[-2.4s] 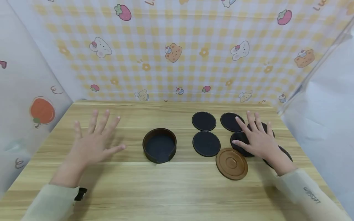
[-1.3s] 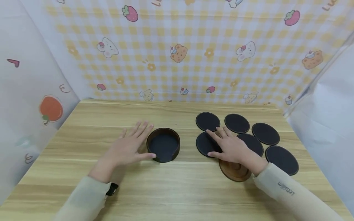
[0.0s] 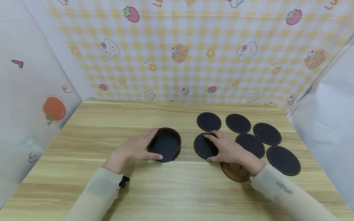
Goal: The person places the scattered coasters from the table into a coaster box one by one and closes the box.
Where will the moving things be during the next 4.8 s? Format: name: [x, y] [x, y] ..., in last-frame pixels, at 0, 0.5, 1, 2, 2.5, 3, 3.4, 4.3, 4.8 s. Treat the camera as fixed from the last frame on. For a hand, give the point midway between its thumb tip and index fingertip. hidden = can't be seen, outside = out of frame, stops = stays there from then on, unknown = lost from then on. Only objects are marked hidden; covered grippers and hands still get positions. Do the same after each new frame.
round black coaster: [207, 145] [204, 143] [199, 143] [172, 142] [163, 141] [162, 142] [163, 146] stops
right hand: [204, 147] [202, 144] [197, 146] [170, 145] [161, 144] [160, 144] [162, 144] [191, 128] [199, 122]

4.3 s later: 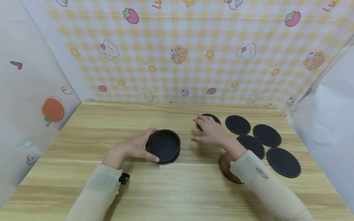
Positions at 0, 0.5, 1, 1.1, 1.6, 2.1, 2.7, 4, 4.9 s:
round black coaster: [209, 122] [209, 122] [208, 124] [208, 124] [208, 123] [208, 123] [208, 125] [195, 130] [176, 135]
right hand: [190, 129] [198, 124] [200, 122] [200, 121] [201, 122] [202, 124] [202, 126] [189, 131] [170, 139]

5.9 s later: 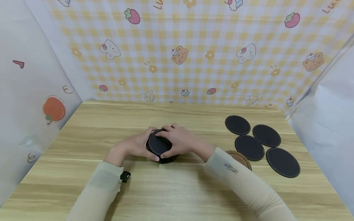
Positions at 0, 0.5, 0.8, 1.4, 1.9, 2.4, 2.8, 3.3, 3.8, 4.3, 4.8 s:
round black coaster: [249, 148] [249, 148] [249, 148] [249, 148] [249, 148] [249, 148] [249, 148] [251, 147] [249, 147] [250, 143] [244, 143]
right hand: [155, 146] [157, 147] [164, 145] [185, 140] [206, 142] [235, 141] [244, 145] [244, 151] [244, 151] [246, 148] [240, 146]

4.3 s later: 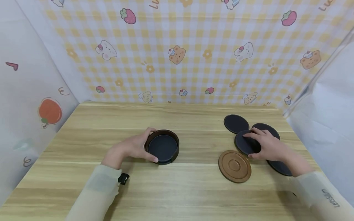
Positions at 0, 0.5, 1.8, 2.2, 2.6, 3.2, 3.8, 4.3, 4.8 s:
round black coaster: [249, 143] [242, 142] [209, 140] [196, 142] [182, 143] [163, 143] [160, 144] [162, 147] [163, 147]
right hand: [245, 147] [239, 146] [206, 145] [192, 146] [178, 148] [160, 148] [156, 149] [159, 149] [171, 147]

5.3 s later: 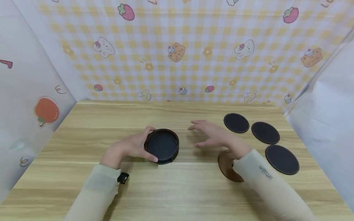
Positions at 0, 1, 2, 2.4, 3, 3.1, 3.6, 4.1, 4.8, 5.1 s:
round black coaster: [236, 123] [236, 123] [236, 123] [235, 123] [234, 125] [233, 125] [228, 125] [221, 125] [212, 124] [205, 125]
right hand: [190, 138] [228, 128] [231, 125] [231, 125] [230, 127] [229, 127] [224, 127] [216, 127] [208, 127] [202, 128]

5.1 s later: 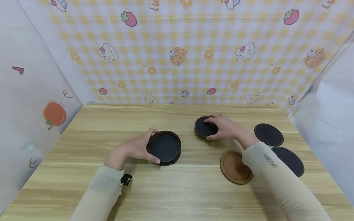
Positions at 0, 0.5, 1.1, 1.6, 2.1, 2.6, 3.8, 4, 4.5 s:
round black coaster: [207, 126] [195, 129] [180, 135] [168, 142] [162, 144] [164, 148] stops
right hand: [204, 130] [192, 133] [177, 139] [165, 147] [159, 150] [162, 150] [199, 147] [209, 145] [236, 141]

